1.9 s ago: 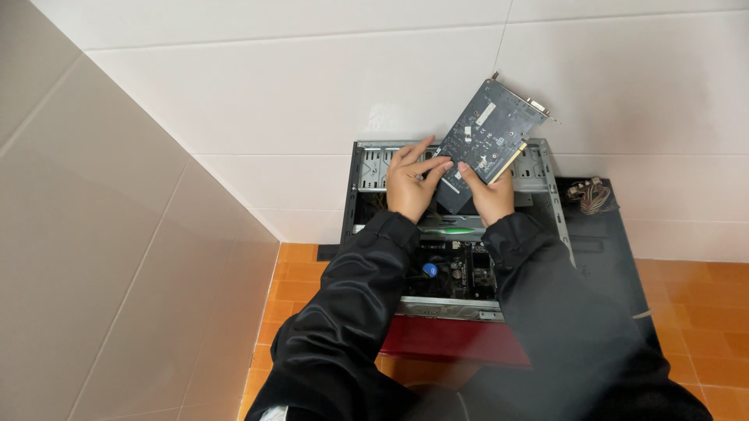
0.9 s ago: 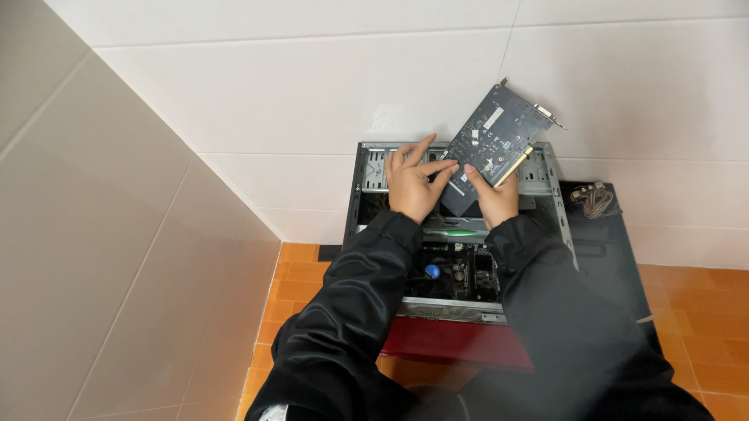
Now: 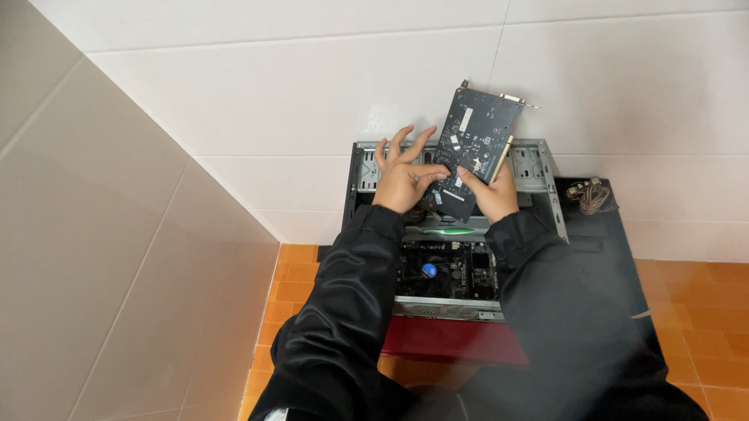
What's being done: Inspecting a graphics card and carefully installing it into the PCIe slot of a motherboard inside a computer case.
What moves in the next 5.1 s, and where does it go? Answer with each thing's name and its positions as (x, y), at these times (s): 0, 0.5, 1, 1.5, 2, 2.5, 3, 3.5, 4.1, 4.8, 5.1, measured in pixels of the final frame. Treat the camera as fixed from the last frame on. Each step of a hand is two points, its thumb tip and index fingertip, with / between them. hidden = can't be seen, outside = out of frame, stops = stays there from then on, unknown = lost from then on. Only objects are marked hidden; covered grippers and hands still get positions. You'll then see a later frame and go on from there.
black graphics card: (475, 150) (481, 147) (482, 148) (471, 152) (475, 151) (480, 151) (476, 153) (471, 156) (479, 148) (503, 135) (509, 136)
left hand: (447, 172)/(451, 168) (447, 166)/(448, 163) (451, 170)/(452, 166) (446, 173)/(447, 169) (446, 169)/(446, 165) (452, 174)/(450, 170) (451, 174)/(450, 167) (449, 179)/(450, 174) (446, 170)/(447, 168) (387, 143)/(396, 153) (342, 138)/(358, 148)
right hand: (456, 170)/(472, 157) (461, 162)/(477, 153) (460, 163)/(476, 155) (454, 169)/(471, 160) (458, 165)/(474, 158) (463, 161)/(478, 156) (460, 165)/(476, 157) (460, 172)/(475, 159) (466, 164)/(479, 150) (485, 150)/(510, 139) (490, 145)/(513, 138)

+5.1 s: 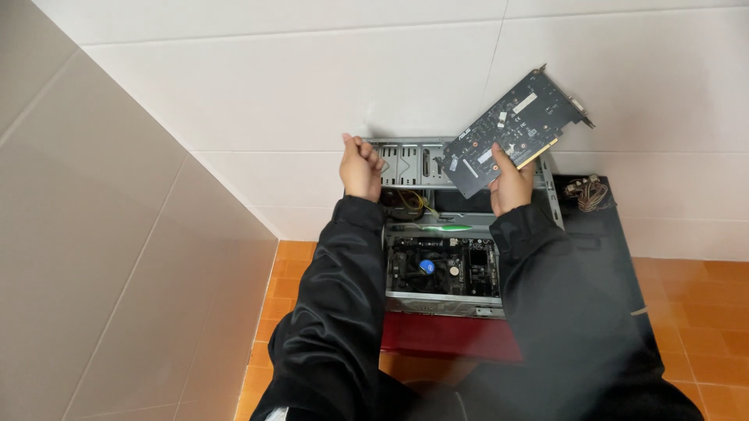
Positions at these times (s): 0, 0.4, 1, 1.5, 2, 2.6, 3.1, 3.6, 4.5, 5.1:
black graphics card: (511, 132) (503, 136) (499, 156) (475, 159) stops
left hand: (343, 134)/(359, 144) (352, 128)/(353, 123) (378, 151)/(374, 148) (412, 152)/(410, 146) (423, 152)/(421, 142) (468, 202)/(465, 192) (416, 161)/(414, 155) (378, 168)/(375, 163) (453, 189)/(453, 189) (451, 186)/(454, 188)
right hand: (492, 141)/(516, 134) (499, 142)/(504, 140) (495, 155)/(485, 152) (473, 159)/(457, 170) (470, 170)/(464, 181) (470, 174)/(444, 185) (464, 191)/(440, 195) (459, 195)/(435, 198) (463, 193)/(438, 196) (468, 195)/(449, 194)

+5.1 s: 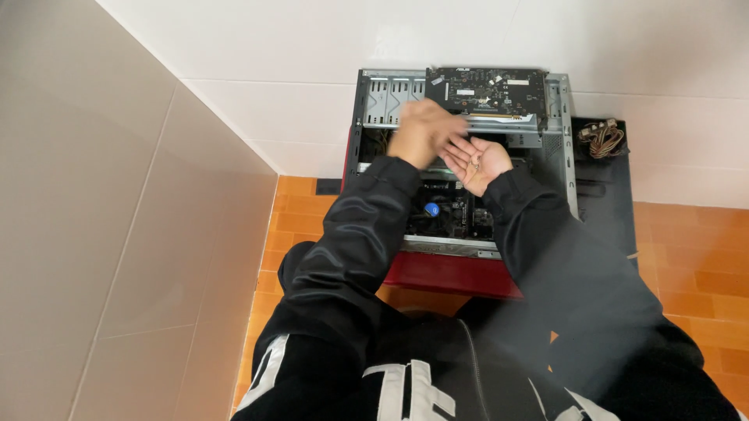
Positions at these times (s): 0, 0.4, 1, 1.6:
left hand: (456, 123)/(460, 125) (384, 100)/(376, 83) (384, 95)/(381, 98) (487, 167)/(484, 162)
right hand: (472, 135)/(452, 134) (474, 142)/(451, 138) (476, 142)/(454, 137) (479, 144)/(474, 145)

